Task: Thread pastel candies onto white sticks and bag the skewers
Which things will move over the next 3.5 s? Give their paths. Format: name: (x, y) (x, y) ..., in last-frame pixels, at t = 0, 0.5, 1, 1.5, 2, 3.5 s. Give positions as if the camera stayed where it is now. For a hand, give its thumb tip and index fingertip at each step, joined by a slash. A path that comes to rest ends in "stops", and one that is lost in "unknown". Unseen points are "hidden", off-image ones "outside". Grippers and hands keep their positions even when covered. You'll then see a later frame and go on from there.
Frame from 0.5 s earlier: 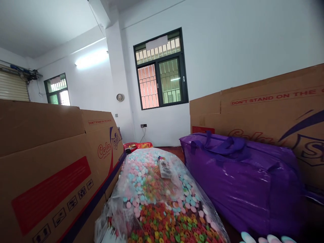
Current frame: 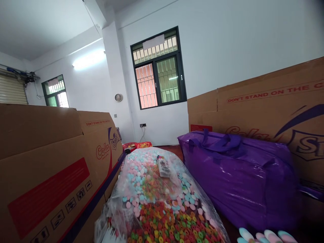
pale pastel candy: hidden hidden hidden hidden (188, 240) outside

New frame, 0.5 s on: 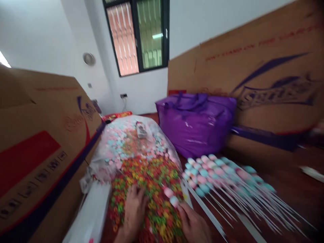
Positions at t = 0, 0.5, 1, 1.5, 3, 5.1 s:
candy skewer with blue and pink candies: (172, 198) (175, 197) (176, 199) (176, 198) (176, 199) (160, 203)
pale pastel candy: hidden hidden hidden (157, 176) (163, 194) (154, 190)
left hand: (144, 197)/(147, 192) (156, 157)/(158, 153) (159, 163)/(161, 162) (159, 174)/(159, 172) (166, 195)/(165, 193) (153, 192)/(152, 188)
right hand: (178, 206)/(178, 215) (184, 209)/(179, 213) stops

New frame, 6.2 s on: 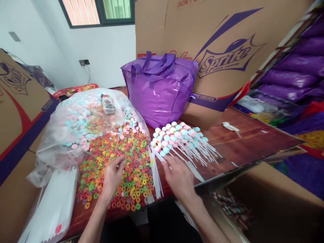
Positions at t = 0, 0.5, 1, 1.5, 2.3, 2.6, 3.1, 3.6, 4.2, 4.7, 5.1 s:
white skewer stick: hidden hidden hidden hidden (132, 168) (132, 174) (136, 173) (142, 171) (139, 169) (136, 174) (147, 164)
pink pastel candy: hidden hidden hidden hidden (123, 157) (124, 163) (133, 168) (139, 165) (135, 163) (132, 170) (145, 159)
green candy ring: hidden hidden hidden hidden hidden hidden hidden hidden (131, 155) (129, 166) (143, 156)
left hand: (124, 160)/(125, 157) (124, 131)/(127, 128) (126, 129)/(128, 128) (130, 132)/(132, 128) (126, 159)/(125, 153) (126, 165)/(126, 159) (132, 169)/(134, 163) (128, 154)/(132, 150) (131, 157)/(130, 153) (129, 164)/(126, 162) (131, 135)/(133, 136)
right hand: (167, 160)/(166, 160) (160, 172)/(157, 171) (159, 166)/(157, 171) (160, 167)/(157, 164) (141, 179)/(134, 173) (138, 181)/(131, 177) (138, 178)/(131, 171) (146, 176)/(140, 172) (143, 175)/(136, 169) (141, 177)/(137, 181) (150, 170)/(146, 172)

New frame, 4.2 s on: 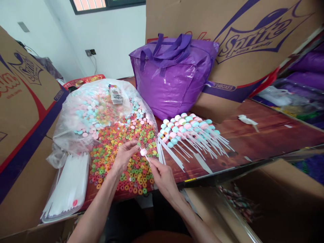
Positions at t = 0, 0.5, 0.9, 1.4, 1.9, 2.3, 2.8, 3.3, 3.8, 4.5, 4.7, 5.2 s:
white skewer stick: (147, 158) (144, 162) (155, 153) (156, 154) (156, 154) (149, 157) (141, 163) (143, 164) (143, 163) (150, 157) stops
pink pastel candy: (143, 152) (140, 158) (153, 149) (154, 149) (154, 149) (147, 152) (138, 159) (140, 160) (142, 160) (149, 155) stops
green candy ring: (139, 144) (137, 155) (151, 145) (152, 146) (152, 145) (144, 149) (135, 155) (137, 157) (142, 155) (147, 151) stops
pink pastel candy: hidden hidden hidden hidden hidden (137, 139) (131, 148) (135, 154) (139, 156) (145, 147) stops
left hand: (139, 146)/(138, 143) (137, 153)/(134, 151) (139, 126)/(141, 127) (142, 120)/(144, 121) (146, 120)/(147, 122) (137, 137)/(136, 135) (131, 148)/(133, 146) (135, 154)/(137, 150) (138, 157)/(140, 153) (131, 137)/(132, 137) (134, 139)/(135, 140) (134, 138)/(136, 140)
right hand: (151, 163)/(144, 158) (149, 165)/(145, 169) (157, 159)/(153, 160) (159, 159)/(154, 160) (159, 159)/(154, 160) (153, 162)/(149, 164) (145, 168)/(141, 170) (145, 167)/(145, 176) (144, 165)/(143, 172) (152, 160)/(150, 165) stops

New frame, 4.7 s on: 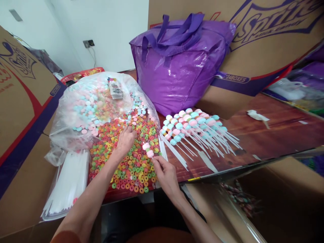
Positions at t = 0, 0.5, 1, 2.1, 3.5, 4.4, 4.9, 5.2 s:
pink pastel candy: (150, 154) (149, 153) (145, 156) (151, 152) (152, 152) (148, 155) (145, 157) (145, 158)
green candy ring: (148, 150) (147, 148) (142, 152) (149, 149) (150, 148) (145, 151) (143, 154) (143, 155)
pink pastel candy: (146, 146) (145, 144) (139, 149) (148, 145) (148, 144) (143, 148) (140, 151) (140, 152)
light blue pastel candy: hidden hidden hidden hidden (139, 140) (135, 139) (134, 143) (135, 146)
left hand: (136, 135)/(136, 137) (135, 134)/(137, 137) (136, 144)/(137, 144) (135, 121)/(133, 122) (137, 140)/(139, 138) (137, 141)/(136, 137) (136, 146)/(137, 141) (135, 148)/(137, 143)

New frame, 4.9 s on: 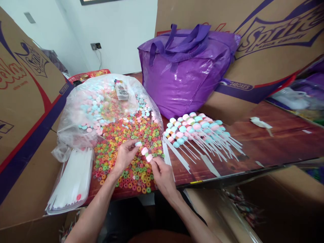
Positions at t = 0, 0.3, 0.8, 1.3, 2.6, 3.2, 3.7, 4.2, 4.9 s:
light blue pastel candy: (138, 144) (139, 146) (143, 146) (148, 148) hidden hidden hidden hidden hidden
small bunch of loose white sticks: (167, 153) (167, 153) (167, 153) (167, 153) (167, 153) (167, 153) (167, 153) (187, 150) (146, 159)
brown slipper: hidden hidden hidden hidden hidden (192, 185) hidden hidden (221, 226)
left hand: (140, 146)/(141, 142) (139, 149)/(141, 144) (143, 148)/(144, 144) (146, 151)/(148, 146) (148, 158)/(146, 155) (155, 153)/(151, 142) (170, 161)/(172, 153) (178, 170)/(172, 167) (140, 183)/(147, 175)
right hand: (153, 161)/(150, 167) (152, 161)/(150, 168) (154, 163)/(152, 171) (156, 163)/(153, 169) (269, 149)/(261, 145) (197, 197)/(198, 198) unknown

